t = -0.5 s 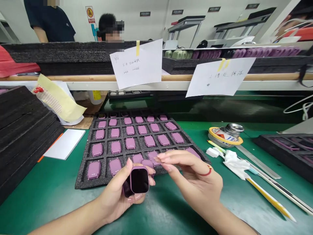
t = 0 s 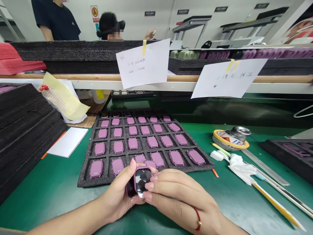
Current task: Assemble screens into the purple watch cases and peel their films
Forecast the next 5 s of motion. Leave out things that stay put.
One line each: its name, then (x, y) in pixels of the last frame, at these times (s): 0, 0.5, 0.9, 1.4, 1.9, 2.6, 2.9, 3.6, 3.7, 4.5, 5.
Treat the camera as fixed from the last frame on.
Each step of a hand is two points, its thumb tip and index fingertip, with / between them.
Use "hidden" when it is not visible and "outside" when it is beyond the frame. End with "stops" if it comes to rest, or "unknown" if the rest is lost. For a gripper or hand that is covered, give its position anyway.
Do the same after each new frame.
purple watch case: (143, 181) (147, 186) (144, 183) (152, 167) (152, 165) (151, 162) stops
purple watch case: (131, 187) (132, 179) (130, 186) (128, 166) (143, 177) (144, 178) (145, 181) (144, 180) (143, 179) (143, 186) (143, 183)
clear screen film: hidden hidden hidden hidden (143, 177) (162, 149) (158, 159) (144, 180) (144, 179) hidden hidden
left hand: (137, 157)/(153, 172) (144, 164)/(150, 180) (142, 159)/(151, 178) (132, 147)/(138, 156) (140, 156)/(153, 172) (140, 156)/(157, 169) (139, 156)/(158, 171) (141, 157)/(155, 170) (140, 157)/(153, 169) (140, 157)/(151, 177) (142, 157)/(151, 174)
right hand: (157, 198)/(144, 193) (141, 198)/(142, 171) (142, 195)/(142, 168) (154, 170)/(152, 158) (146, 187)/(150, 180) (175, 158)/(173, 157) (168, 164)/(167, 163) (155, 197)/(143, 194) (152, 195)/(142, 194) (140, 201)/(142, 167) (140, 194)/(140, 164)

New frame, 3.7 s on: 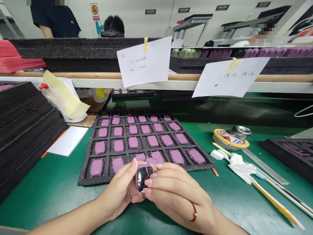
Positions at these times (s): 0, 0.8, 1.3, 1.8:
left hand: (141, 156)/(154, 168) (141, 156)/(152, 176) (143, 156)/(151, 173) (140, 159)/(146, 164)
right hand: (153, 194)/(143, 193) (141, 200)/(143, 166) (141, 193)/(141, 163) (148, 178)/(149, 156)

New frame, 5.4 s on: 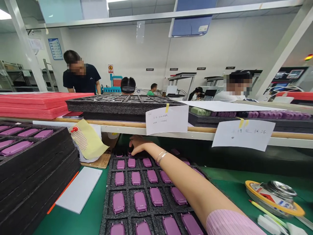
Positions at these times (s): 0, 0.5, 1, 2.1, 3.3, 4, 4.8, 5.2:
purple watch case: hidden hidden (131, 171) outside outside outside outside outside
purple watch case: hidden hidden (126, 171) outside outside outside outside outside
purple watch case: hidden hidden (122, 171) outside outside outside outside outside
right hand: (131, 151)/(130, 146) (115, 151)/(116, 147) (124, 184)/(120, 162) outside/(203, 229) outside outside/(190, 207) outside/(201, 216) outside/(201, 219)

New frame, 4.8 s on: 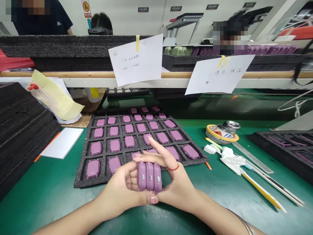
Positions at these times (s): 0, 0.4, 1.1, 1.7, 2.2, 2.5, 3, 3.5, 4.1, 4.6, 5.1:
purple watch case: (157, 178) (157, 177) (156, 177) (155, 180) (153, 181) (153, 182) (151, 180) (153, 184) (153, 180) stops
purple watch case: (150, 176) (149, 176) (149, 177) (148, 178) (145, 178) (145, 178) (143, 182) (145, 186) (146, 181) stops
purple watch case: (142, 176) (141, 175) (140, 176) (140, 175) (137, 179) (137, 178) (135, 184) (136, 188) (138, 184) (138, 178) (138, 179)
left hand: (160, 200)/(155, 167) (161, 199)/(152, 168) (161, 196)/(150, 167) (150, 175)/(152, 170) (155, 183)/(151, 168) (155, 185)/(152, 170) (156, 194)/(154, 166) (154, 192)/(158, 172) (157, 193)/(154, 161) (160, 199)/(152, 168) (163, 202)/(151, 175)
right hand: (139, 194)/(146, 142) (138, 194)/(144, 144) (139, 195)/(147, 140) (138, 189)/(146, 143) (138, 192)/(142, 147) (136, 192)/(142, 148) (149, 214)/(148, 145) (157, 162)/(137, 146) (135, 203)/(140, 140) (138, 195)/(138, 158) (138, 195)/(143, 144)

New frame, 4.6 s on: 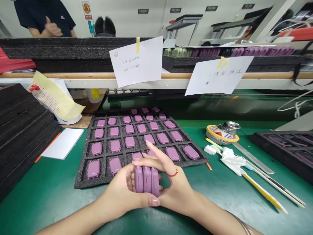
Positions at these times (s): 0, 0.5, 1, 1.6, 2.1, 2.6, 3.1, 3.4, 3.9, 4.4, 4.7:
purple watch case: (155, 181) (155, 182) (144, 181) (141, 174) (137, 177) (138, 180) (138, 180) (138, 179) (141, 178) (152, 153) (157, 145)
purple watch case: (147, 180) (147, 180) (137, 176) (130, 178) (125, 179) (127, 182) (127, 183) (127, 183) (126, 174) (131, 172) (133, 176)
purple watch case: (139, 179) (139, 180) (129, 175) (124, 181) (121, 181) (122, 184) (122, 185) (123, 185) (121, 172) (124, 173) (126, 184)
clear screen film: hidden hidden hidden (157, 157) (135, 157) (148, 143) (140, 180) (138, 179) hidden hidden hidden
left hand: (161, 199)/(153, 168) (164, 203)/(151, 176) (148, 167)/(150, 167) (136, 158)/(147, 163) (132, 154)/(147, 167) (133, 159)/(148, 170) (133, 159)/(145, 169) (133, 160)/(145, 168) (134, 159)/(137, 172) (142, 162)/(141, 166) (139, 159)/(145, 171)
right hand: (138, 195)/(138, 158) (138, 196)/(144, 145) (136, 189)/(136, 151) (167, 153)/(167, 161) (137, 195)/(137, 161) (157, 162)/(157, 143) (159, 192)/(145, 190) (150, 193)/(140, 195) (139, 191)/(140, 161) (151, 162)/(148, 146) (157, 150)/(154, 139)

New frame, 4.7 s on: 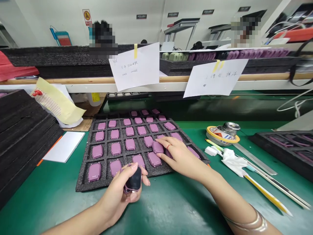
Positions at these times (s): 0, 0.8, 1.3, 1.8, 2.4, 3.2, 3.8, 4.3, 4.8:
purple watch case: (133, 179) (141, 179) (142, 180) (141, 183) (141, 183) (140, 182) (140, 180) (141, 183) (143, 183)
clear screen film: hidden (141, 179) (144, 170) (157, 145) (135, 160) (156, 156) (141, 180) hidden hidden
left hand: (139, 161)/(145, 173) (135, 158)/(148, 180) (137, 158)/(150, 177) (138, 158)/(154, 174) (139, 167)/(151, 176) (136, 160)/(155, 171) (134, 159)/(150, 173) (141, 165)/(147, 179) (140, 160)/(147, 175)
right hand: (157, 152)/(154, 141) (139, 195)/(144, 183) (151, 167)/(153, 172) (172, 145)/(171, 143) (138, 204)/(135, 168) (165, 153)/(165, 154) (155, 192)/(143, 188) (136, 206)/(136, 165) (140, 199)/(139, 169)

